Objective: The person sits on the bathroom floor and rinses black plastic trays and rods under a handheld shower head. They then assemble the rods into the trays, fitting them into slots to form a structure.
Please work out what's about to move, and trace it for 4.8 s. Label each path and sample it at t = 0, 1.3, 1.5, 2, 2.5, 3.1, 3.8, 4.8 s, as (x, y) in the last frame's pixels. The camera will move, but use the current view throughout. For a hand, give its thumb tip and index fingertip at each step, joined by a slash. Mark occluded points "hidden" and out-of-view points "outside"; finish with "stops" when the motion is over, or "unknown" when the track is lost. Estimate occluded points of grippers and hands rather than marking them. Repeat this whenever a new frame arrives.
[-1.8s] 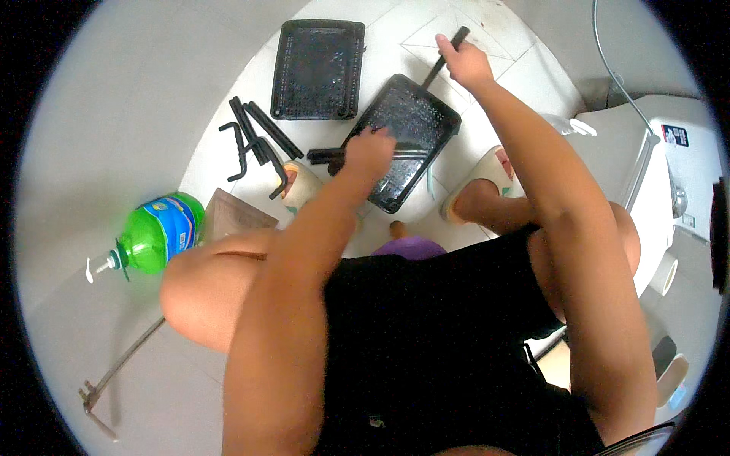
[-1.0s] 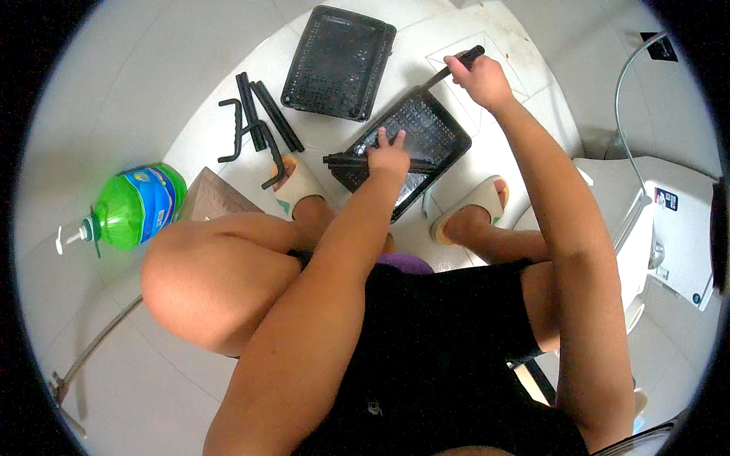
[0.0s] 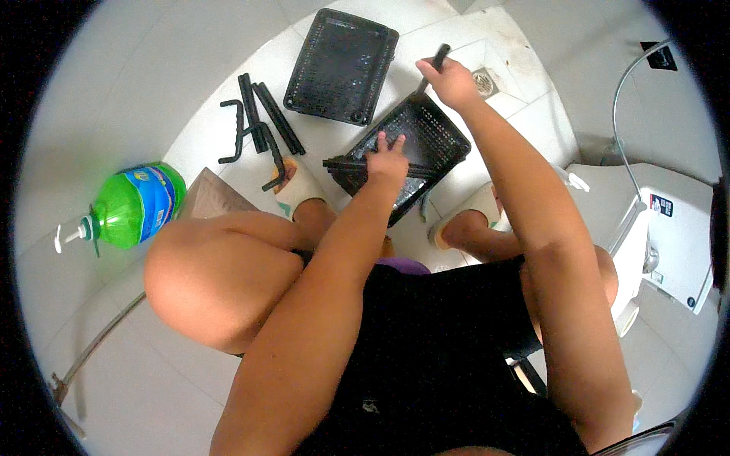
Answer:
black perforated plastic tray: (411, 146) (395, 146) (400, 142) (398, 141) (401, 140) (399, 137) (401, 109) (407, 107)
black rod: (433, 68) (420, 36) stops
black rod: hidden (511, 122) (506, 133) (496, 141) (498, 140) (497, 137) (484, 72) (502, 61)
black rod: (380, 169) (394, 165) (396, 165) (394, 165) (396, 163) (395, 161) (396, 127) (366, 152)
left hand: (398, 167)/(398, 162) (429, 138)/(424, 127) (414, 165)/(413, 156) (412, 165)/(412, 159) (414, 167)/(415, 158) (413, 164)/(413, 157) (430, 124)/(419, 109) (396, 155)/(403, 141)
right hand: (415, 65)/(427, 67) (515, 108)/(517, 104) (511, 124)/(511, 119) (494, 142)/(493, 135) (494, 142)/(494, 135) (462, 55)/(461, 39) (492, 59)/(492, 42) (501, 94)/(501, 92)

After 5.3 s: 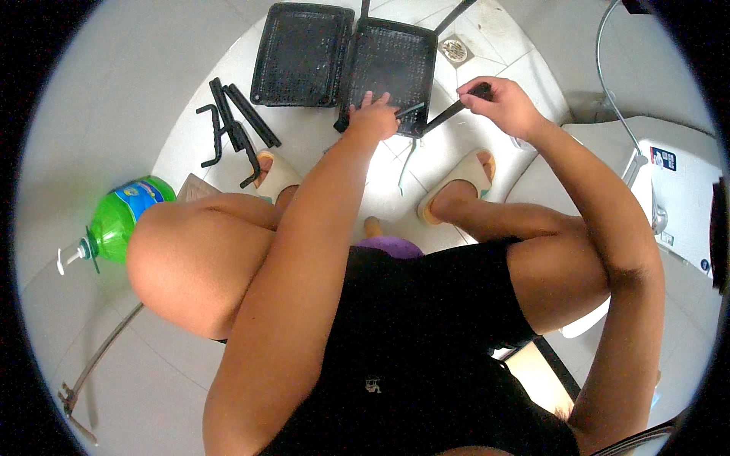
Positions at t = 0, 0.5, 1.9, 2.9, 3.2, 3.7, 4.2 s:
black perforated plastic tray: (390, 74) (389, 74) (384, 61) (406, 71) stops
black rod: (454, 109) (449, 121) (446, 126) (446, 126) (446, 126) hidden hidden
black rod: (386, 121) (389, 116) (421, 69) (354, 125) (358, 121) (362, 126) (366, 121)
left hand: (395, 121)/(394, 108) (398, 121)/(393, 108) (432, 73)/(423, 65) (384, 135)/(365, 115) (389, 130)/(368, 113) (391, 129)/(374, 120) (390, 128)/(375, 123)
right hand: (464, 99)/(463, 96) (461, 129)/(452, 118) (432, 61)/(443, 50) (396, 112)/(394, 98) (401, 114)/(399, 102) (402, 119)/(399, 113) (392, 121)/(392, 120)

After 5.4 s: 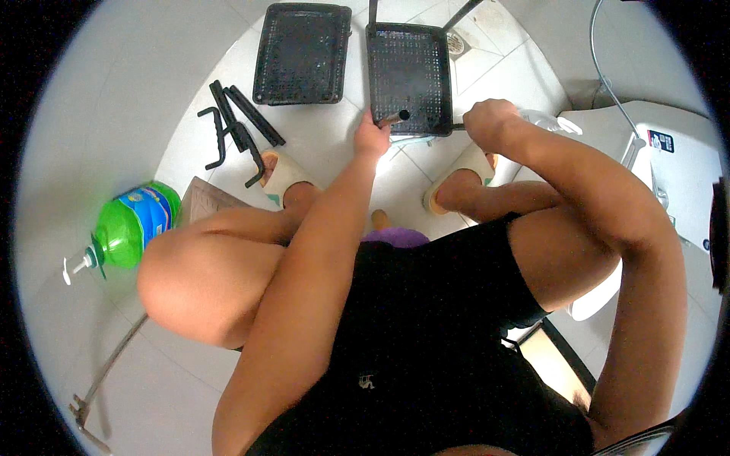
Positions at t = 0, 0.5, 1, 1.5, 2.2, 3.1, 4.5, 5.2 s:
black perforated plastic tray: (409, 80) (396, 70) (394, 97) (412, 107) (414, 106) (405, 103) (446, 105) (446, 105)
black rod: (373, 11) (373, 11) (373, 11) (373, 11) (373, 11) (371, 39) (413, 24) (413, 24)
black rod: (461, 14) (461, 14) (455, 34) (463, 54) (455, 34) stops
black rod: (463, 125) (452, 114) (470, 160) stops
left hand: (386, 124)/(375, 112) (374, 117)/(362, 111) (354, 144)/(355, 127) (379, 131)/(391, 110) (380, 127)/(391, 107) (390, 118)/(391, 104) unknown
right hand: (482, 133)/(481, 132) (470, 123)/(468, 122) (474, 33)/(475, 18) (483, 51)/(488, 51) (421, 19)/outside (387, 24)/(384, 21) outside outside

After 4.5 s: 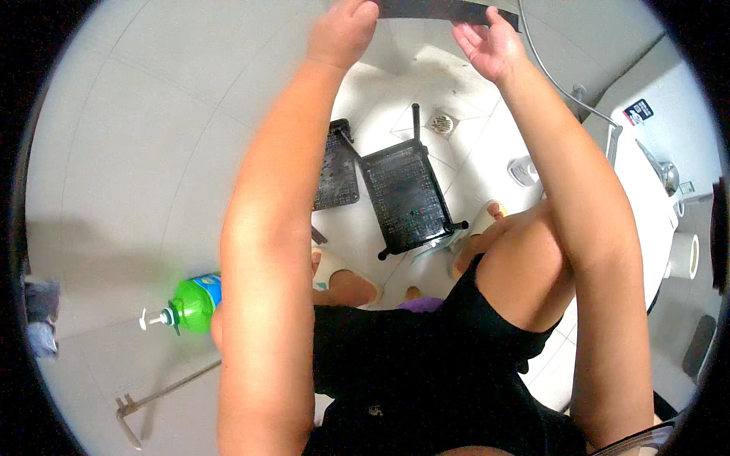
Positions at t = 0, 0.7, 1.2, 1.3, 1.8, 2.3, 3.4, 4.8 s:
black perforated plastic tray: (439, 10) (456, 42) (452, 34) (436, 35) (427, 33) (403, 39) (389, 140) (387, 164)
left hand: (350, 19)/(354, 8) (401, 1)/outside (429, 4)/outside (424, 16)/(412, 12) (421, 14)/(406, 3) (386, 27)/(375, 10) (379, 255)/(379, 239) (368, 212)/(367, 209)
right hand: (468, 11)/(446, 16) (462, 37)/(460, 37) (461, 34)/(458, 29) (453, 32)/(451, 27) (456, 32)/(459, 27) outside (434, 133)/(426, 120) (448, 178)/(451, 190)

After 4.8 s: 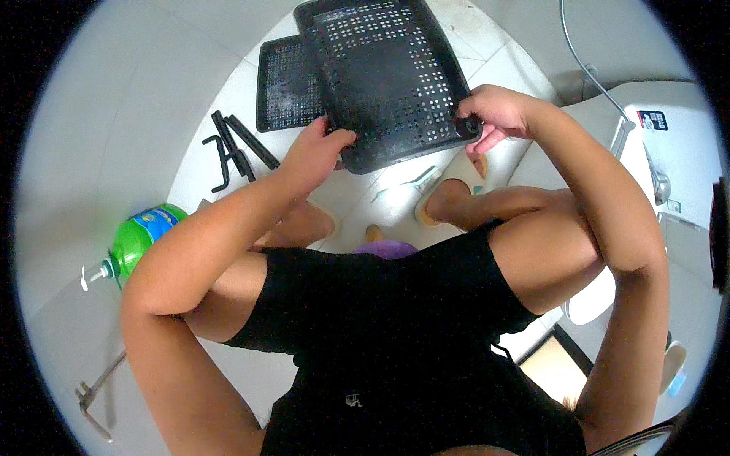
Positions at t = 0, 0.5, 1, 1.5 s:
black perforated plastic tray: (388, 78) (381, 96) (384, 90) (392, 86)
left hand: (354, 130)/(351, 127) (335, 148)/(340, 141) (347, 136)/(348, 137) (359, 129)/(361, 135)
right hand: (459, 112)/(456, 126) (449, 139)/(457, 151) (450, 127)/(451, 138) (445, 125)/(446, 140)

